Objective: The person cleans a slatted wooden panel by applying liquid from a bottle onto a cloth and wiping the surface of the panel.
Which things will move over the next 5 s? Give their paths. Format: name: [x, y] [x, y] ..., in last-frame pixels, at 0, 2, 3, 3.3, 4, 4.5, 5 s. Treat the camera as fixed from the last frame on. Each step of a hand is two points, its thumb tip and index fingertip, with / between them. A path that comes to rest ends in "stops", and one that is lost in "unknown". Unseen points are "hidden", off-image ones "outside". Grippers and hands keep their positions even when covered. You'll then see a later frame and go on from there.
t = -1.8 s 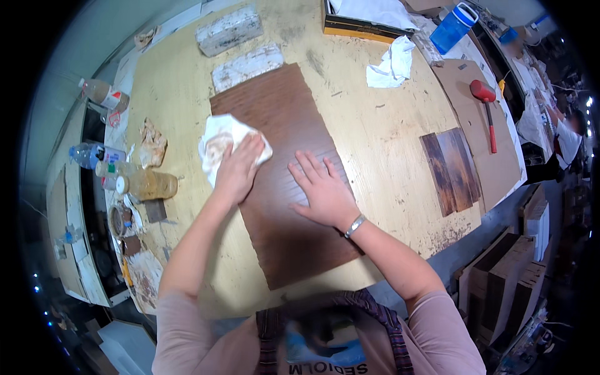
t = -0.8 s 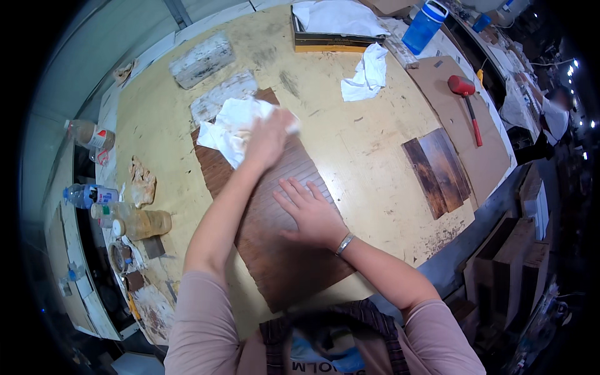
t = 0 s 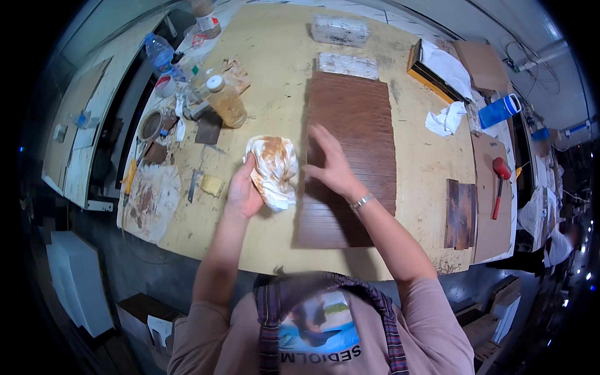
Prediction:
stained white wiping cloth: [274, 172] [245, 163] [261, 196] [236, 176] [241, 164] [243, 167] [234, 168]
white-capped bottle of amber liquid: [227, 103] [227, 103] [227, 103] [227, 103] [252, 113] [263, 105] [229, 94]
left hand: [249, 152]/[271, 146] [182, 178]/[185, 182] [249, 191]/[247, 177] [223, 176]/[228, 165] [222, 155]/[224, 139] [226, 159]/[228, 141] [217, 167]/[218, 148]
right hand: [305, 165]/[312, 134] [282, 117]/[284, 114] [242, 160]/[248, 168] [245, 132]/[249, 127] [256, 117]/[245, 109] [267, 113]/[255, 109] [227, 115]/[230, 90]

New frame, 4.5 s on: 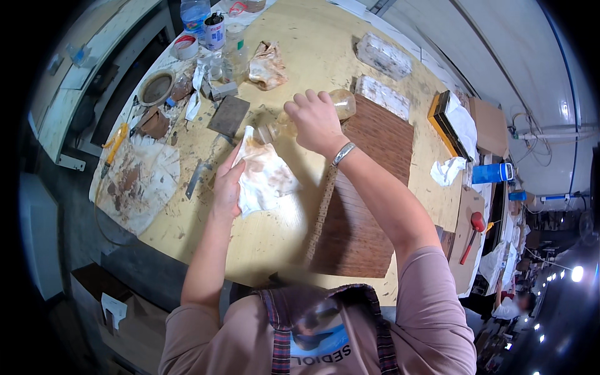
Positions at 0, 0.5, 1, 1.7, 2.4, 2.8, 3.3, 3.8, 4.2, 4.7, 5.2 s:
stained white wiping cloth: [262, 175] [253, 174] [303, 168] [347, 132] [358, 110] [386, 118] [389, 121] [347, 103] [327, 105] [354, 97] [372, 116]
white-capped bottle of amber liquid: [307, 116] [271, 88] [261, 92] stops
left hand: [246, 161]/[251, 140] [236, 169]/[238, 145] [295, 168]/[305, 149] [356, 164]/[350, 160] [376, 133]/[377, 123] [400, 143]/[405, 137] [401, 142]/[402, 133] [359, 107]/[363, 95] [337, 87]/[338, 87] [365, 119]/[358, 114] [383, 138]/[390, 129]
right hand: [304, 123]/[293, 115] [259, 110]/[270, 82] [350, 133]/[366, 112] [381, 164]/[396, 150] [385, 165]/[402, 154] [382, 181]/[394, 169] [381, 180]/[393, 169] [421, 138]/[405, 129] [412, 133]/[406, 124] [401, 133]/[404, 125] [402, 133]/[404, 126]

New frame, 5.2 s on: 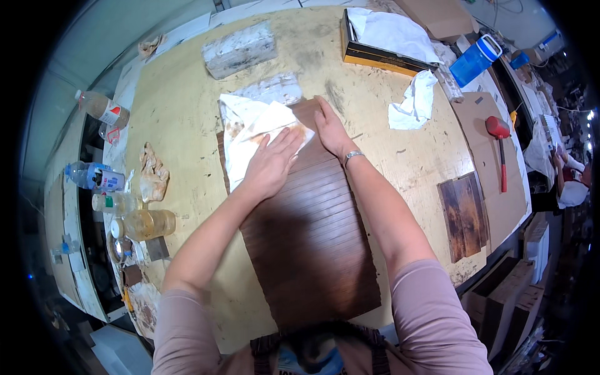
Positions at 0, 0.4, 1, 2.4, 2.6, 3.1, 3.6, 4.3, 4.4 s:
stained white wiping cloth: [258, 133] [256, 114] [252, 118] [224, 147] [214, 137] [245, 187] [271, 229] [320, 254] [336, 262]
left hand: [287, 144]/[292, 124] [293, 129]/[298, 112] [288, 130]/[291, 111] [230, 168]/[233, 147] [220, 156]/[224, 135] [269, 212]/[277, 193] [300, 258]/[304, 234] [333, 281]/[355, 265] [337, 279]/[361, 265]

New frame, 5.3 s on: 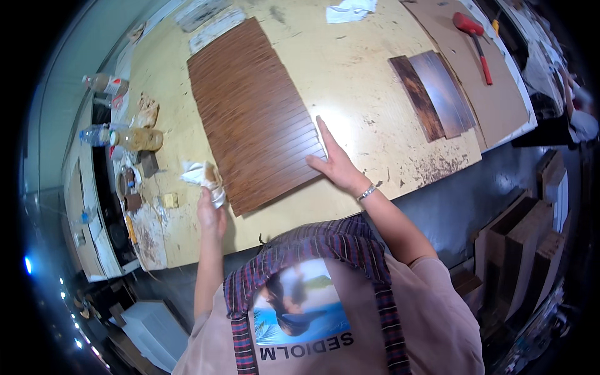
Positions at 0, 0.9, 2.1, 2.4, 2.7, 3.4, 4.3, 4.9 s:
stained white wiping cloth: [206, 181] [236, 167] [226, 154] [229, 153] [233, 157] [200, 191] [239, 222] [241, 221]
left hand: [200, 187]/[211, 178] [246, 196]/[247, 173] [234, 178]/[242, 158] [241, 172]/[249, 150] [250, 189]/[258, 169] [224, 212]/[223, 194] [239, 209]/[239, 211] [239, 211]/[238, 209]
right hand: [306, 160]/[320, 119] [290, 179]/[289, 134] [298, 174]/[290, 140] [300, 174]/[297, 146] [297, 177]/[295, 151] [294, 171]/[287, 151] stops

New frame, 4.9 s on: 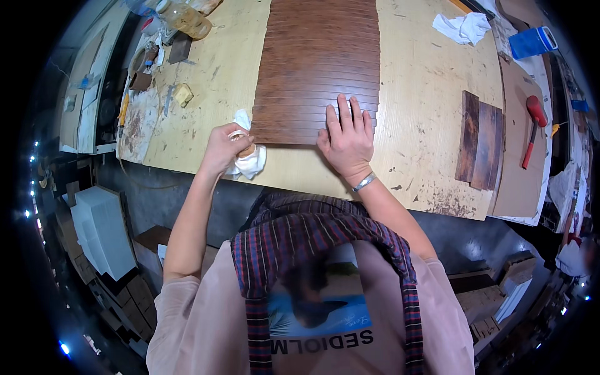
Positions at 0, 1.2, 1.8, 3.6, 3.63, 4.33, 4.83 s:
stained white wiping cloth: [247, 150] [246, 149] [235, 138] [218, 100] [216, 100] [309, 112] [299, 116]
left hand: [250, 139]/[250, 137] [248, 139]/[249, 138] [232, 119]/[233, 117] [194, 90]/[207, 84] [195, 88]/[209, 81] [312, 152]/[344, 139] [303, 152]/[328, 137]

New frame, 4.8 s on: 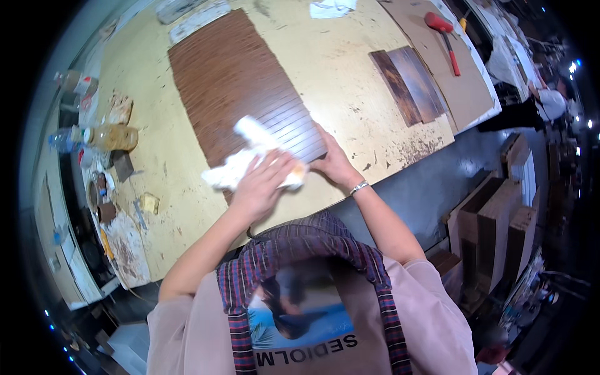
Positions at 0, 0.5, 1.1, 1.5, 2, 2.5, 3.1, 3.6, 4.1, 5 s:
stained white wiping cloth: [255, 163] [204, 199] [192, 222] [201, 198] [216, 147] [217, 166] [213, 184] [213, 184] [213, 183] [201, 189]
left hand: [277, 189]/[289, 165] [197, 210]/[199, 192] [178, 228]/[183, 214] [207, 206]/[206, 189] [230, 151]/[236, 134] [217, 173]/[218, 162] [215, 193]/[211, 181] [214, 192]/[211, 182] [215, 191]/[211, 181] [187, 188]/[188, 179]
right hand: [305, 166]/[315, 123] [316, 154]/[324, 114] [214, 125]/[209, 123] [239, 115]/[233, 101] [255, 130]/[248, 101] [236, 108]/[226, 91] [184, 72]/[185, 75] [214, 107]/[217, 101] [216, 95]/[226, 95] [367, 103]/[370, 88]

